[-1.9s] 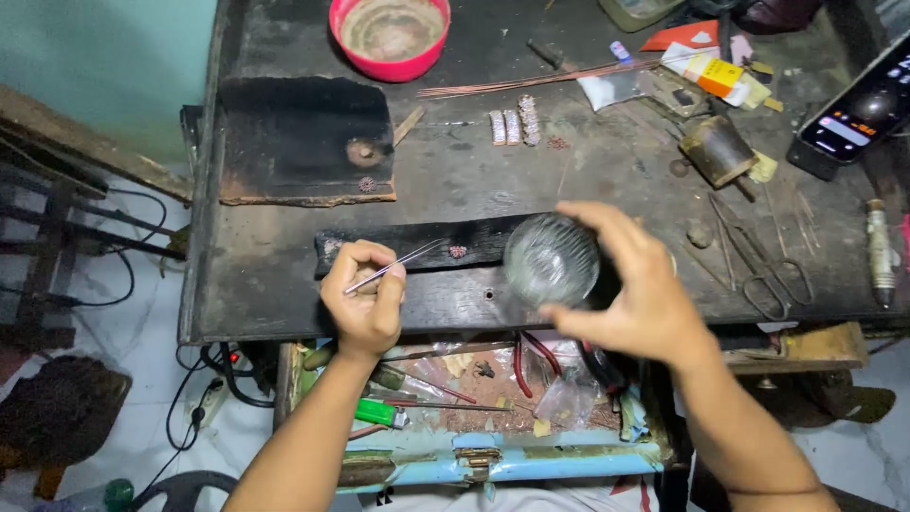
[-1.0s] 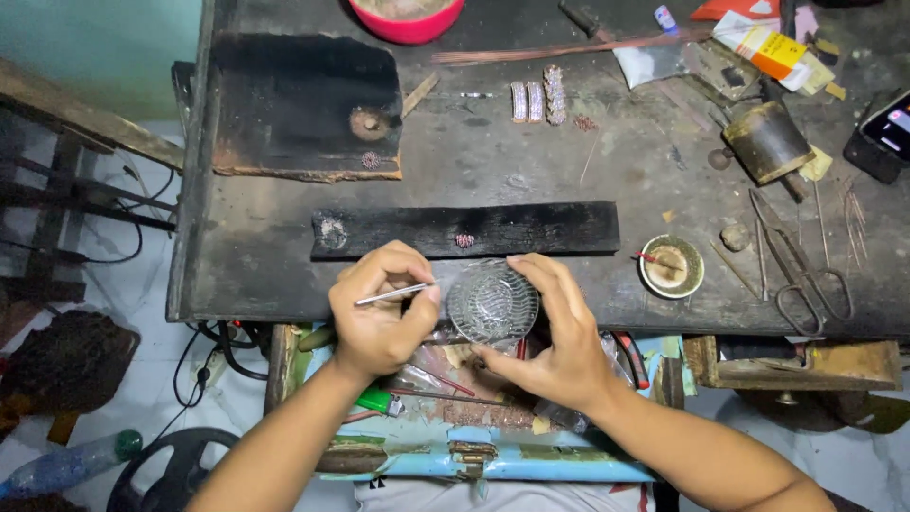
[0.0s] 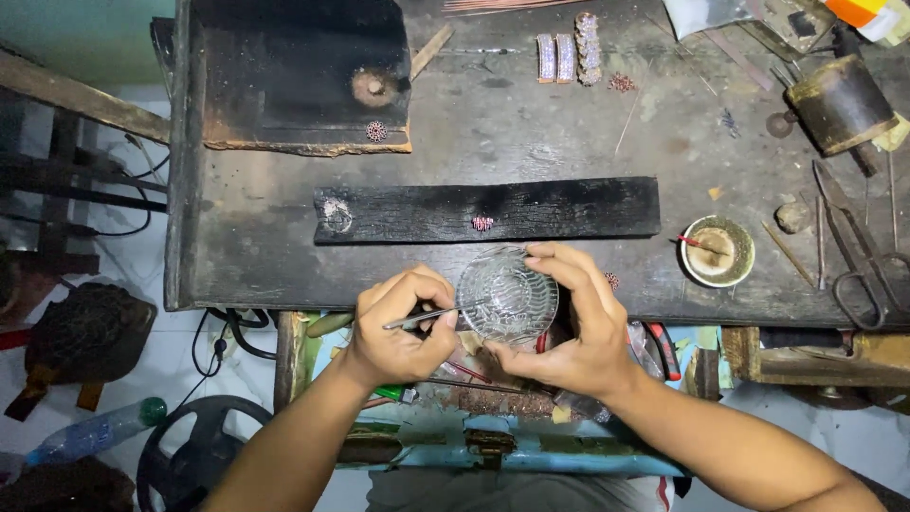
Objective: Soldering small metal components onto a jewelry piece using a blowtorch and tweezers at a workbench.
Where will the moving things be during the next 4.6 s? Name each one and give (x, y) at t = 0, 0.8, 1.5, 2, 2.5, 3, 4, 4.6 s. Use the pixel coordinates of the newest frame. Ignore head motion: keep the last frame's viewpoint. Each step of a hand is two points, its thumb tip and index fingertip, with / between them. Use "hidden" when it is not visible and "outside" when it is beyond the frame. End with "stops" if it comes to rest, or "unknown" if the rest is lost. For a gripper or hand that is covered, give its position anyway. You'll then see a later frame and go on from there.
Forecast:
ribbed glass bowl: (506, 296) (506, 290) (506, 291) (505, 294) (565, 277) (720, 129) (714, 135) (714, 135)
metal tweezers: (431, 314) (439, 314) (440, 313) (440, 312) (345, 271) (404, 269) (419, 263) (423, 263)
left hand: (457, 305)/(447, 311) (462, 300)/(454, 308) (465, 300)/(457, 309) (464, 301)/(458, 308) (365, 264)/(359, 268) (409, 268)/(409, 265) (424, 245)/(429, 243) (433, 247)/(436, 242)
right hand: (489, 335)/(528, 265) (485, 327)/(529, 261) (485, 327)/(527, 263) (487, 330)/(529, 265) (540, 325)/(611, 245) (685, 151)/(776, 106) (438, 339)/(457, 270) (433, 343)/(456, 265)

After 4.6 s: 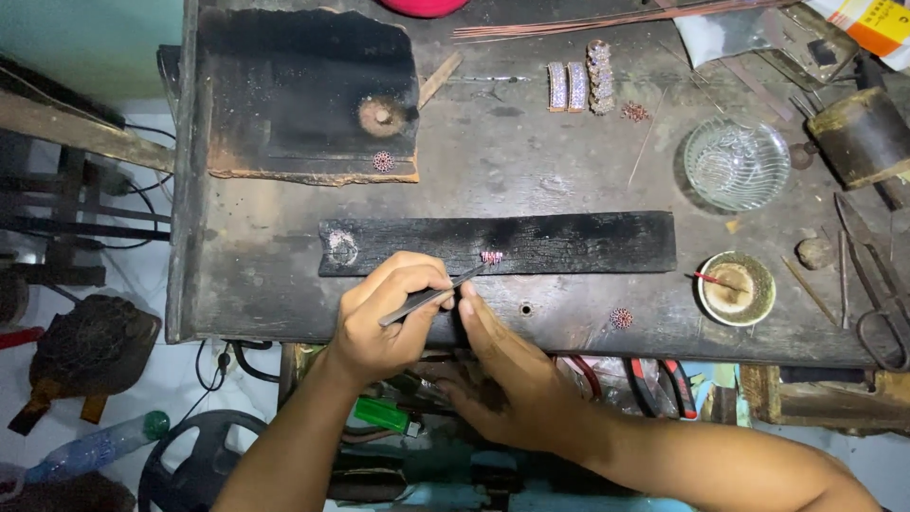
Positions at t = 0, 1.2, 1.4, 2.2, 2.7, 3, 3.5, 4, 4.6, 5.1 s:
metal tweezers: (431, 296) (433, 295) (433, 294) (476, 339) (454, 340) (452, 332) stops
blowtorch with bent nozzle: hidden hidden hidden hidden hidden hidden hidden outside (502, 403) (536, 409)
green lighter: (385, 415) (385, 415) (385, 415) (385, 415) (385, 415) (385, 415) (385, 415) (385, 415) (397, 378) (405, 381)
light blue tool drawer: (505, 424) (505, 424) (505, 424) (505, 424) (506, 435) (504, 430) (513, 398) (515, 432) (507, 401) (507, 401)
left hand: (442, 289)/(446, 284) (439, 287)/(448, 283) (439, 288)/(448, 282) (471, 350)/(464, 357) (408, 358)/(403, 347) (44, 308)/(40, 302) (151, 235)/(153, 216) outside (387, 398)/(402, 380) (427, 395)/(423, 381)
right hand: (441, 384)/(466, 307) (443, 384)/(466, 306) (442, 386)/(467, 306) outside/(465, 496) outside/(450, 486) outside/(459, 492) (457, 471)/(483, 439) outside/(412, 500) (507, 501)/(486, 450) (521, 511)/(548, 457)

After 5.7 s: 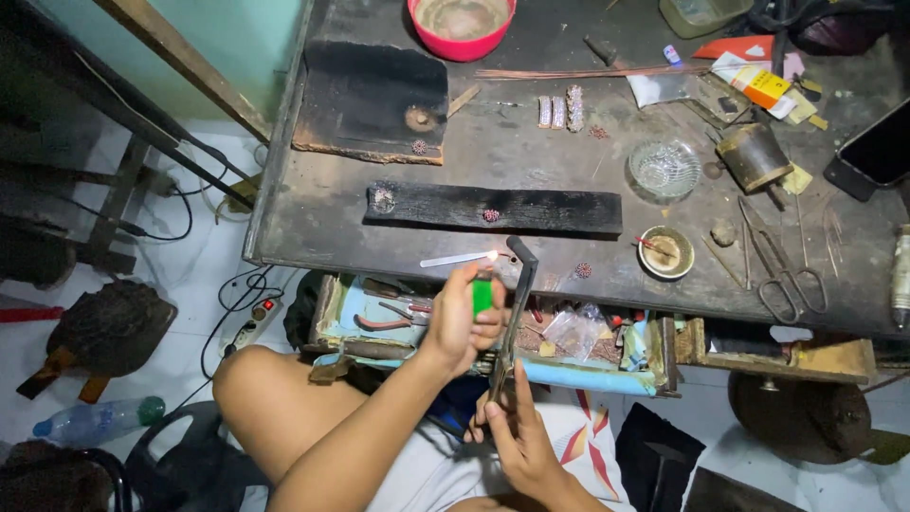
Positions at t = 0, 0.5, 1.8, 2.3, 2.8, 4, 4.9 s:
metal tweezers: (458, 259) (458, 259) (496, 286) (572, 237) (537, 236) (531, 240) (527, 238)
blowtorch with bent nozzle: (513, 327) (489, 323) (449, 305) (453, 309) stops
green lighter: (482, 292) (455, 295) (393, 301) stops
left hand: (476, 269)/(492, 305) (447, 276)/(456, 314) (441, 362)/(436, 347) (443, 368)/(435, 354) stops
right hand: (490, 416)/(520, 366) (466, 407)/(495, 356) (476, 316)/(474, 309) (569, 262)/(571, 259) (552, 256)/(556, 250) (552, 254)/(548, 249) (550, 254)/(548, 248)

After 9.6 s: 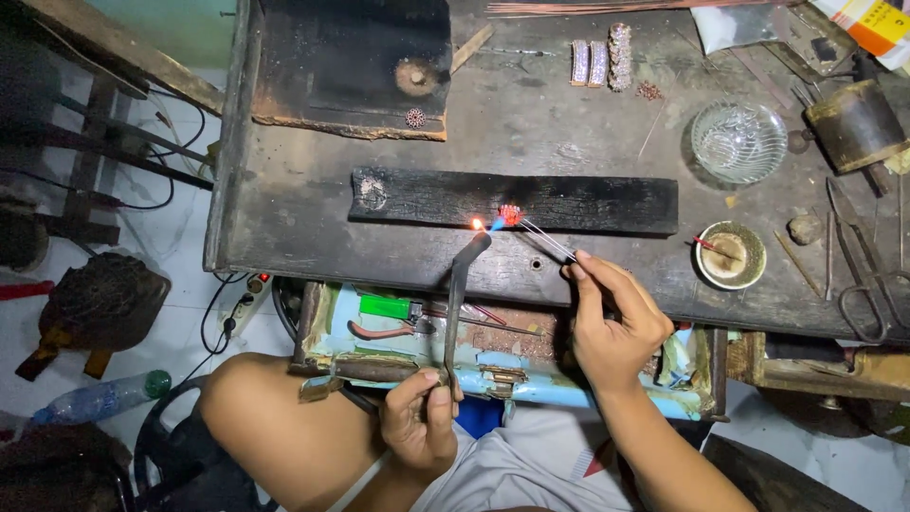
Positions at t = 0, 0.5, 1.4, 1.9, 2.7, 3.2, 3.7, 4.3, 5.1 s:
right hand: (584, 263)/(578, 257) (584, 263)/(578, 256) (616, 254)/(608, 248) (597, 248)/(590, 240) (593, 247)/(586, 240) stops

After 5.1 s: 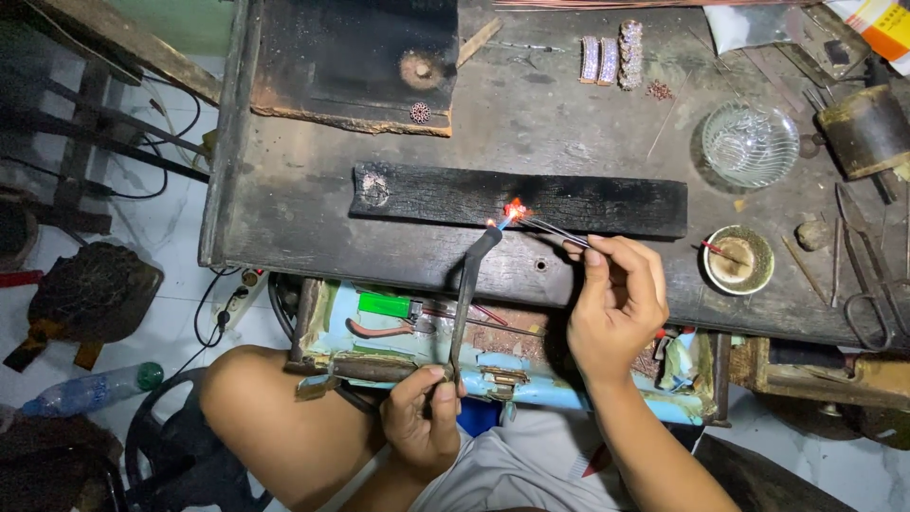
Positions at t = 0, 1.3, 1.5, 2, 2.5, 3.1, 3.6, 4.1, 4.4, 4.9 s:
metal tweezers: (567, 236) (568, 237) (568, 237) (571, 237) (573, 242) (573, 242) (566, 254) (573, 259) (556, 256) (524, 270)
blowtorch with bent nozzle: (461, 316) (462, 315) (463, 315) (462, 312) (455, 317) (464, 310) (93, 300) (204, 32) hidden hidden
left hand: (446, 389)/(437, 373) (447, 389)/(438, 373) (446, 390)/(438, 372) (448, 387)/(438, 370) (441, 396)/(434, 380) (447, 386)/(441, 368) (48, 321)/(34, 291) (178, 93)/(183, 119) (220, 143)/(219, 124) (352, 287)/(372, 295)
right hand: (600, 249)/(592, 245) (601, 251)/(595, 247) (601, 251)/(596, 246) (605, 253)/(600, 247) (606, 257)/(602, 253) (603, 257)/(599, 253) (594, 265)/(588, 258) (589, 268)/(587, 260) (575, 272)/(578, 272) (539, 308)/(552, 316)

